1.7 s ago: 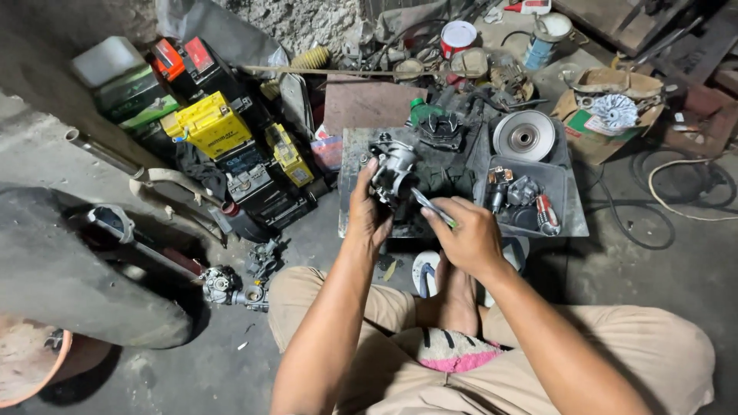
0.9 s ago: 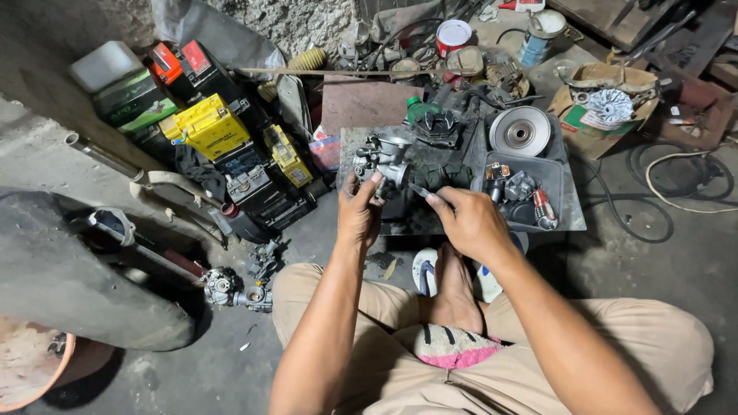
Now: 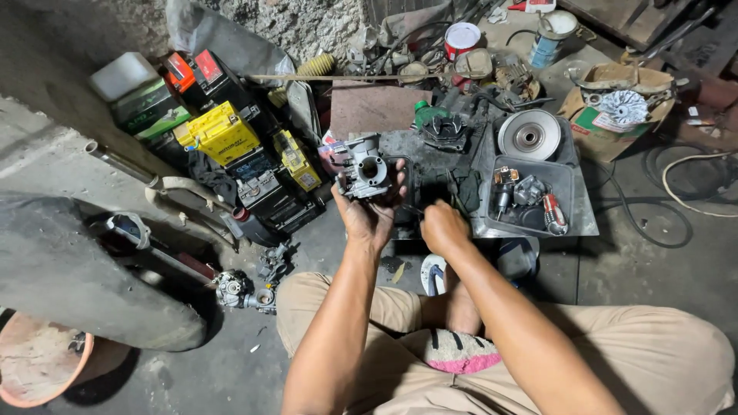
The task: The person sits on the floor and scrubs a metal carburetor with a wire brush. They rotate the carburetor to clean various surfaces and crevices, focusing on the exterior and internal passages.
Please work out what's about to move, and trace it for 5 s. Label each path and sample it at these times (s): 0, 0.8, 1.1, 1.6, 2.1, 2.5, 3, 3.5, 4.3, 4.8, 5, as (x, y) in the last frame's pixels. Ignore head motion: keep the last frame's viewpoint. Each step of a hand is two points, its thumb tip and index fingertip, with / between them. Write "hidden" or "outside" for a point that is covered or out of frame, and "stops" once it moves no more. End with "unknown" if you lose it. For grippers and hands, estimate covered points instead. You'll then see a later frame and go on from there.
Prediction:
silver metal carburetor: (363, 168) (358, 156) (373, 160) stops
green-handled wire brush: (417, 212) (440, 178) (423, 188) (427, 181) (427, 176) (417, 181) (423, 177) (419, 183) (435, 189) stops
left hand: (335, 170)/(375, 157) (333, 149)/(360, 154) (355, 158)/(354, 162) (360, 161)/(354, 155) (359, 162)/(354, 154) (360, 159)/(357, 148) (361, 161)/(355, 152) (366, 162)/(350, 156) (365, 166)/(354, 162) (363, 163)/(349, 164) (360, 160)/(353, 156)
right hand: (425, 224)/(430, 220) (459, 188)/(455, 182) (436, 202)/(440, 196) (445, 187)/(458, 196) (445, 186)/(452, 184) (430, 186)/(443, 195) (436, 182)/(440, 187) (431, 196)/(441, 204) (430, 206)/(445, 200) (441, 187)/(447, 200) (436, 202)/(446, 201)

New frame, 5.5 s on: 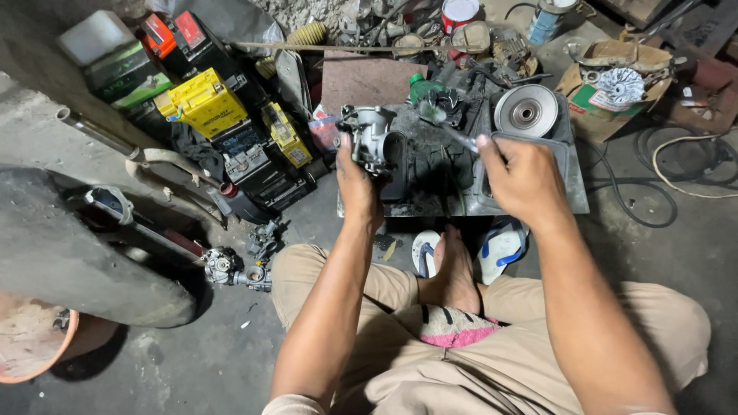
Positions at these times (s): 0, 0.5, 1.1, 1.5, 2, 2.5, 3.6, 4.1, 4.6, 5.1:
silver metal carburetor: (369, 137) (382, 138) (391, 142) (373, 142) (376, 144) (393, 146) (389, 145) (392, 143) (393, 145) (405, 142)
green-handled wire brush: (461, 138) (436, 131) (436, 136) (439, 138) (437, 136) (439, 138) (440, 160) (433, 157) (491, 131) (448, 142)
left hand: (342, 135)/(351, 140) (364, 131)/(354, 150) (377, 136)/(364, 149) (341, 137)/(381, 140) (346, 137)/(386, 142) (367, 150)/(356, 157) (381, 148)/(363, 142) (388, 148)/(359, 141) (415, 166)/(365, 137) (434, 168)/(375, 130)
right hand: (487, 144)/(491, 172) (458, 148)/(451, 133) (456, 156)/(453, 144) (455, 151)/(450, 140) (451, 149)/(447, 137) (463, 152)/(458, 142) (447, 177)/(448, 163) (438, 170)/(437, 156) (512, 155)/(520, 137) (469, 161)/(471, 152)

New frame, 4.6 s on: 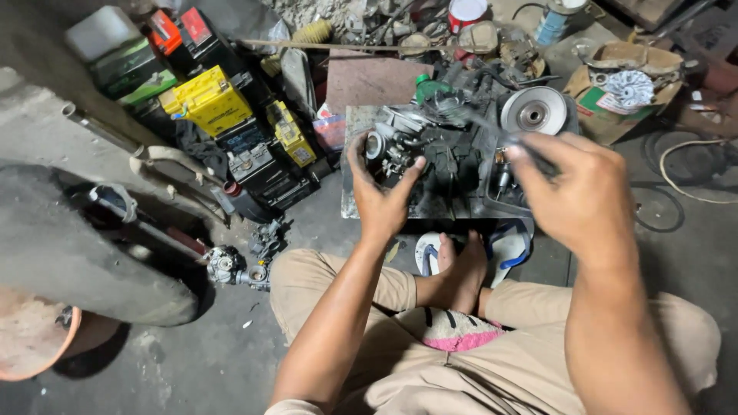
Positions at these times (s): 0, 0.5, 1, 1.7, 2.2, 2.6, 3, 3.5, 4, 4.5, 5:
silver metal carburetor: (395, 143) (408, 141) (415, 144) (405, 153) (412, 149) (437, 156) (431, 148) (427, 149) (439, 142) (438, 144) (419, 143)
green-handled wire brush: (496, 130) (452, 141) (455, 132) (470, 150) (476, 125) (454, 137) (463, 126) (471, 126) (486, 157) (477, 135) (469, 146)
left hand: (418, 165)/(368, 135) (437, 167)/(378, 128) (425, 181)/(392, 135) (424, 184)/(403, 140) (428, 180)/(413, 138) (435, 190)/(422, 148) (457, 217)/(385, 122) (450, 192)/(402, 132) (454, 184)/(407, 131) (449, 182)/(408, 134) (429, 182)/(414, 135)
right hand: (517, 155)/(526, 137) (473, 160)/(475, 151) (473, 156)/(472, 143) (495, 170)/(499, 162) (473, 155)/(489, 144) (436, 180)/(457, 168) (442, 174)/(469, 169) (456, 182)/(475, 131) (493, 177)/(496, 163) (492, 161)/(495, 145) (487, 166)/(490, 156)

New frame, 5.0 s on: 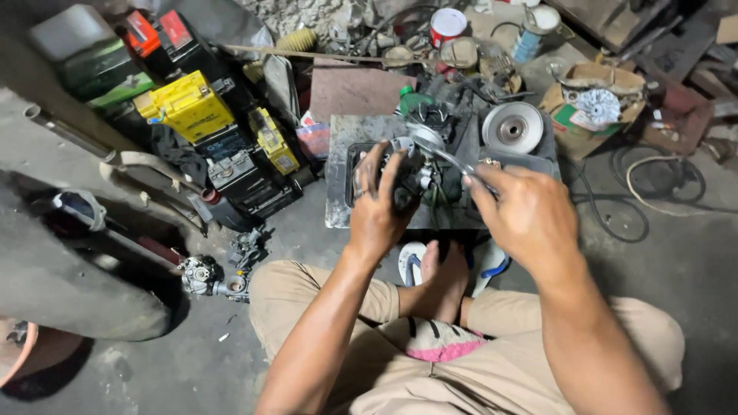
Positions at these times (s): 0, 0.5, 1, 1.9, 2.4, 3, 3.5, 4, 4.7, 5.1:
silver metal carburetor: (408, 159) (406, 161) (400, 163) (394, 166) (403, 164) (408, 169) (411, 167) (396, 163) (398, 172) (394, 164)
green-handled wire brush: (457, 164) (457, 156) (475, 171) (464, 181) (446, 186) (465, 187) (444, 199) (423, 197) (424, 196) (432, 197)
left hand: (417, 197)/(404, 151) (417, 194)/(410, 154) (409, 199)/(372, 157) (405, 206)/(363, 155) (413, 207)/(377, 156) (424, 209)/(380, 159) (419, 210)/(380, 159) (417, 195)/(365, 155) (418, 204)/(373, 157) (413, 204)/(376, 152)
right hand: (474, 184)/(477, 174) (479, 180)/(479, 163) (490, 193)/(493, 183) (491, 206)/(488, 185) (469, 214)/(463, 185) (492, 216)/(485, 193) (473, 221)/(461, 199) (445, 235)/(438, 222) (446, 230)/(432, 208) (453, 232)/(444, 216)

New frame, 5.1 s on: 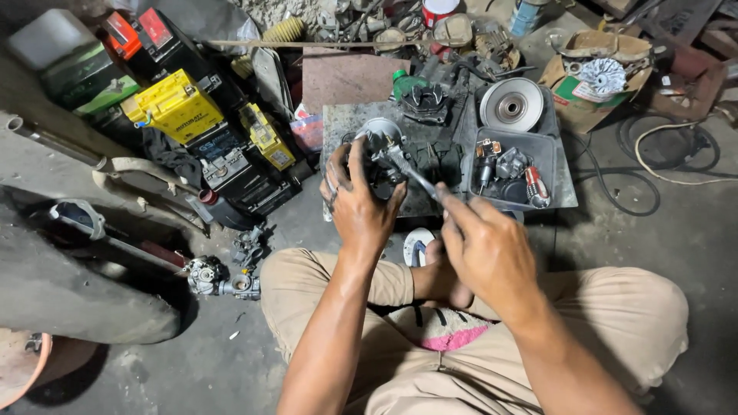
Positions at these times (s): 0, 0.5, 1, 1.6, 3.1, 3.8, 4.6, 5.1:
silver metal carburetor: (382, 150) (379, 149) (389, 158) (389, 158) (400, 190) (393, 184) (387, 178) (379, 172)
green-handled wire brush: (422, 181) (446, 167) (448, 199) (438, 200) (444, 176) (461, 163) (458, 183) (449, 182)
left hand: (405, 189)/(361, 139) (405, 185)/(359, 141) (412, 204)/(363, 157) (407, 206)/(361, 157) (391, 193)/(380, 178) (411, 197)/(367, 174) (414, 194)/(358, 167) (400, 187)/(353, 171)
right hand: (446, 216)/(435, 200) (467, 207)/(458, 187) (464, 224)/(451, 201) (459, 236)/(454, 203) (484, 189)/(470, 170) (498, 182)/(489, 161) (486, 209)/(483, 196) (467, 207)/(462, 194)

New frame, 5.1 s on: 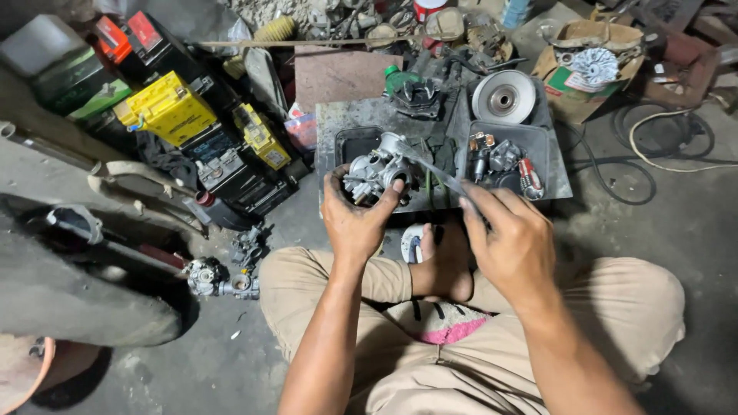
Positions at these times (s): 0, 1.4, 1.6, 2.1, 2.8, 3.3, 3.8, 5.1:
silver metal carburetor: (377, 169) (409, 166) (402, 163) (397, 164) (377, 152) (377, 150) (371, 151) (382, 145)
green-handled wire brush: (446, 179) (454, 152) (463, 169) (445, 162) (448, 166) (445, 159) (445, 157) (452, 155)
left hand: (398, 184)/(351, 169) (421, 201)/(399, 160) (415, 200)/(385, 157) (429, 196)/(366, 156) (369, 162)/(360, 163) (371, 161)/(370, 166) (363, 162)/(364, 168) (378, 158)/(373, 164)
right hand: (464, 203)/(459, 191) (478, 173)/(472, 161) (493, 194)/(488, 183) (464, 183)/(461, 171) (467, 185)/(463, 172) (462, 177)/(458, 164) (468, 177)/(463, 166) (473, 176)/(471, 162)

